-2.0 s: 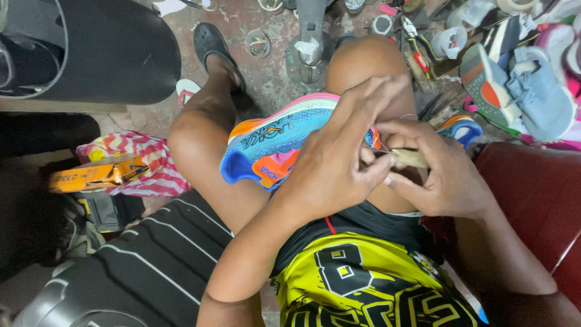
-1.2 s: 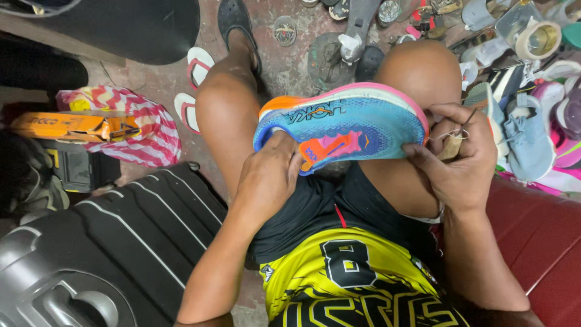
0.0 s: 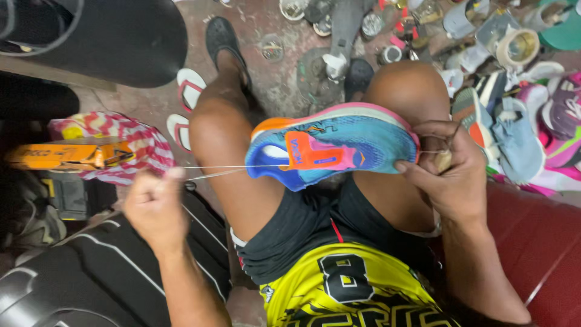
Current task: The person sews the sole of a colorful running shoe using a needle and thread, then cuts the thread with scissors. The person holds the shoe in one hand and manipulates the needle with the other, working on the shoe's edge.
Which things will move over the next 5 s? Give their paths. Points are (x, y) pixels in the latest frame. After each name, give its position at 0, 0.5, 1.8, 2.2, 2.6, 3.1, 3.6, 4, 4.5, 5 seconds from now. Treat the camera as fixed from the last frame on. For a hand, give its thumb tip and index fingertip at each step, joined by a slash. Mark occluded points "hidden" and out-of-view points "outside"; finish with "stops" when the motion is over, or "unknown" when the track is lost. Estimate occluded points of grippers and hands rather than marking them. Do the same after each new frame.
blue, pink and orange Hoka running shoe: (333, 144) (335, 142) (338, 144) (335, 142) (304, 156) (331, 148) (342, 143) (328, 144) (330, 142) (335, 146)
wooden-handled sewing awl: (443, 158) (445, 153) (425, 169) (455, 168) (463, 158) (461, 157) (474, 159) (469, 154) (452, 152) (459, 142)
white sewing thread: (222, 168) (231, 171) (407, 167) (414, 166) (431, 159) (423, 163) (427, 161) (422, 159) (418, 137) (419, 140)
left hand: (177, 168)/(162, 195) (163, 185)/(133, 178) (328, 157)/(316, 129) (306, 159)/(305, 132) (291, 143)/(291, 133) (294, 161)/(298, 136) (330, 163)/(334, 148) (314, 164)/(308, 156) (324, 157)/(319, 134) (323, 160)/(315, 131)
right hand: (400, 165)/(421, 132) (400, 163)/(420, 127) (387, 184)/(409, 139) (429, 174)/(435, 175) (461, 156)/(443, 156) (469, 142)/(461, 150) (485, 149)/(467, 155) (477, 147)/(459, 157) (449, 147)/(441, 156) (442, 137)/(447, 154)

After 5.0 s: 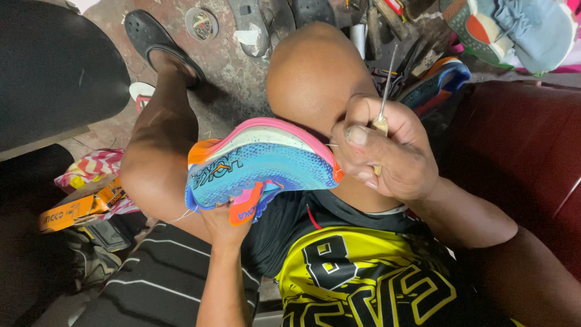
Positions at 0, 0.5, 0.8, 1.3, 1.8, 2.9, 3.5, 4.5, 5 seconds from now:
blue, pink and orange Hoka running shoe: (261, 164) (259, 169) (257, 174) (251, 175) (252, 165) (254, 163) (255, 163) (262, 154) (281, 183)
wooden-handled sewing awl: (379, 130) (377, 143) (358, 220) (336, 249) (330, 261) (332, 250) (332, 234) (341, 219) (420, 187)
white sewing thread: (331, 145) (316, 185) (306, 211) (296, 221) (293, 223) (295, 218) (295, 208) (302, 197) (368, 135)
left hand: (261, 179)/(237, 155) (202, 206)/(227, 150) (208, 179)/(225, 159) (214, 186)/(223, 174) (206, 165)/(219, 157) (222, 173)/(225, 164) (226, 171)/(225, 166) (229, 167)/(231, 156) (242, 247)/(261, 177)
right hand: (357, 132)/(371, 148) (373, 127)/(367, 147) (356, 209)/(349, 219) (334, 241)/(334, 246) (321, 246)/(320, 251) (328, 233)/(323, 241) (327, 215)/(325, 229) (338, 196)/(336, 211) (428, 158)/(418, 168)

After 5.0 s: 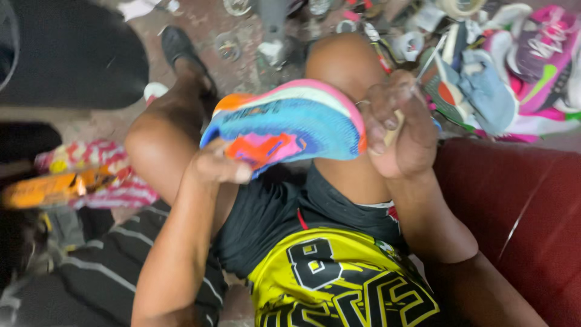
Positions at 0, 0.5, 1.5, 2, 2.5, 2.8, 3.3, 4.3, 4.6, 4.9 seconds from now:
blue, pink and orange Hoka running shoe: (286, 127) (278, 122) (259, 130) (249, 132) (252, 133) (246, 134) (249, 134) (264, 124) (269, 124) (272, 122)
wooden-handled sewing awl: (399, 120) (408, 134) (348, 165) (330, 160) (341, 175) (343, 178) (352, 180) (369, 160) (372, 161) (372, 150)
white sewing thread: (361, 104) (354, 130) (301, 158) stops
left hand: (239, 176)/(269, 122) (234, 143)/(271, 99) (212, 144)/(249, 98) (199, 143)/(244, 100) (209, 145)/(244, 102) (210, 150)/(238, 99) (215, 151)/(237, 99) (264, 167)/(276, 120) (266, 166)/(278, 125) (255, 142)/(274, 106)
right hand: (406, 93)/(399, 104) (410, 109)/(406, 109) (346, 166)/(329, 146) (327, 164)/(313, 129) (318, 177)/(303, 156) (321, 179)/(306, 159) (330, 173)/(308, 155) (375, 165)/(355, 144) (383, 165)/(360, 146) (378, 156)/(353, 135)

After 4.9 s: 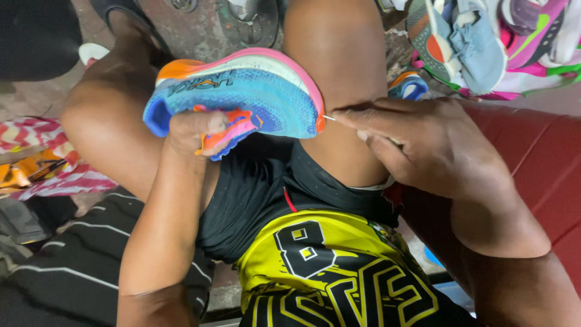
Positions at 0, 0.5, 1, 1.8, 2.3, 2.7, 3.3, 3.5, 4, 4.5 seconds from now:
blue, pink and orange Hoka running shoe: (240, 98) (220, 103) (217, 109) (210, 111) (210, 111) (213, 104) (221, 107) (219, 106) (219, 109) (223, 102)
wooden-handled sewing awl: (363, 131) (286, 130) (289, 154) (286, 164) (291, 160) (281, 132) (303, 116) (299, 116) (297, 121) (304, 117)
left hand: (221, 126)/(240, 77) (154, 92)/(207, 74) (158, 110)/(201, 73) (163, 118)/(196, 72) (167, 117)/(196, 73) (185, 120)/(197, 74) (211, 140)/(223, 90) (212, 139)/(226, 95) (222, 137)/(228, 96) (225, 132)/(241, 96)
right hand: (371, 137)/(340, 114) (324, 138)/(284, 114) (323, 155)/(273, 136) (322, 154)/(263, 141) (331, 155)/(273, 134) (341, 144)/(297, 119) (349, 134)/(322, 112) (349, 139)/(315, 114) (359, 150)/(316, 120) (371, 148)/(320, 115)

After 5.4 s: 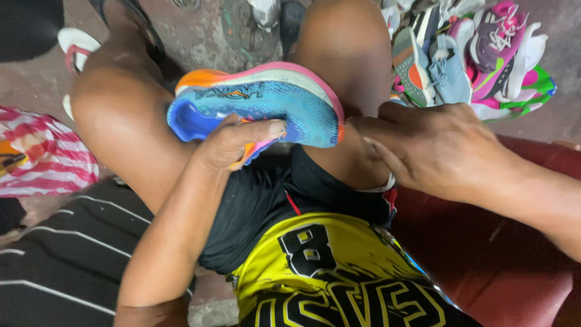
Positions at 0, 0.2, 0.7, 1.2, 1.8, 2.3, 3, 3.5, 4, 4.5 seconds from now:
blue, pink and orange Hoka running shoe: (260, 105) (262, 102) (250, 114) (239, 111) (246, 88) (272, 95) (285, 95) (294, 90) (269, 102) (234, 123)
wooden-handled sewing awl: (372, 145) (383, 130) (403, 119) (423, 108) (423, 108) (423, 108) (423, 108) (423, 108) (423, 108) (397, 110)
white sewing thread: hidden hidden hidden hidden hidden (196, 157) (259, 150) hidden hidden hidden
left hand: (277, 128)/(293, 103) (271, 117)/(281, 84) (315, 181)/(317, 132) (311, 172)/(312, 121) (258, 118)/(283, 106) (109, 182)/(135, 178) (251, 163)/(243, 159) (255, 152)/(250, 150) (256, 154)/(256, 128) (247, 160)/(250, 137)
right hand: (377, 146)/(357, 125) (387, 135)/(368, 111) (360, 107)/(347, 53) (308, 95)/(308, 76) (256, 155)/(268, 137) (317, 126)/(315, 127) (306, 144)/(313, 139) (299, 146)/(310, 142) (292, 166)/(304, 153) (394, 159)/(398, 120)

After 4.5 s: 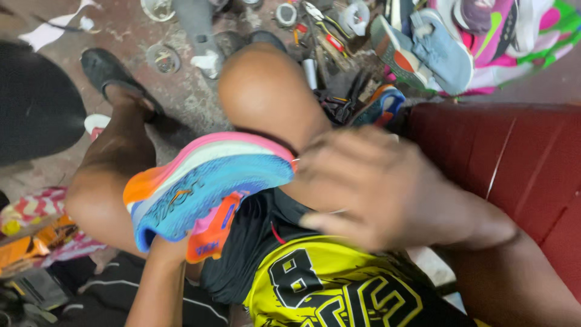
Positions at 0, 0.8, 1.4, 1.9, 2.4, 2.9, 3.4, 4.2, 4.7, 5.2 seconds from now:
wooden-handled sewing awl: (337, 153) (294, 170) (293, 174) (288, 173) (289, 171) (336, 171) (311, 159) (346, 154) (330, 165) (338, 154)
left hand: (229, 218)/(227, 196) (216, 215)/(221, 187) (217, 210)/(222, 181) (218, 208)/(217, 173) (225, 220)/(230, 174) (224, 218)/(220, 173) (214, 213)/(212, 177) (226, 240)/(211, 248) (314, 165)/(305, 160) (315, 164)/(309, 158)
right hand: (321, 223)/(312, 188) (320, 178)/(286, 176) (322, 184)/(295, 177) (321, 186)/(295, 178) (312, 178)/(290, 174) (312, 188)/(291, 173) (306, 173)/(335, 161) (338, 168)/(370, 153) (327, 175)/(353, 159) (332, 174)/(343, 160)

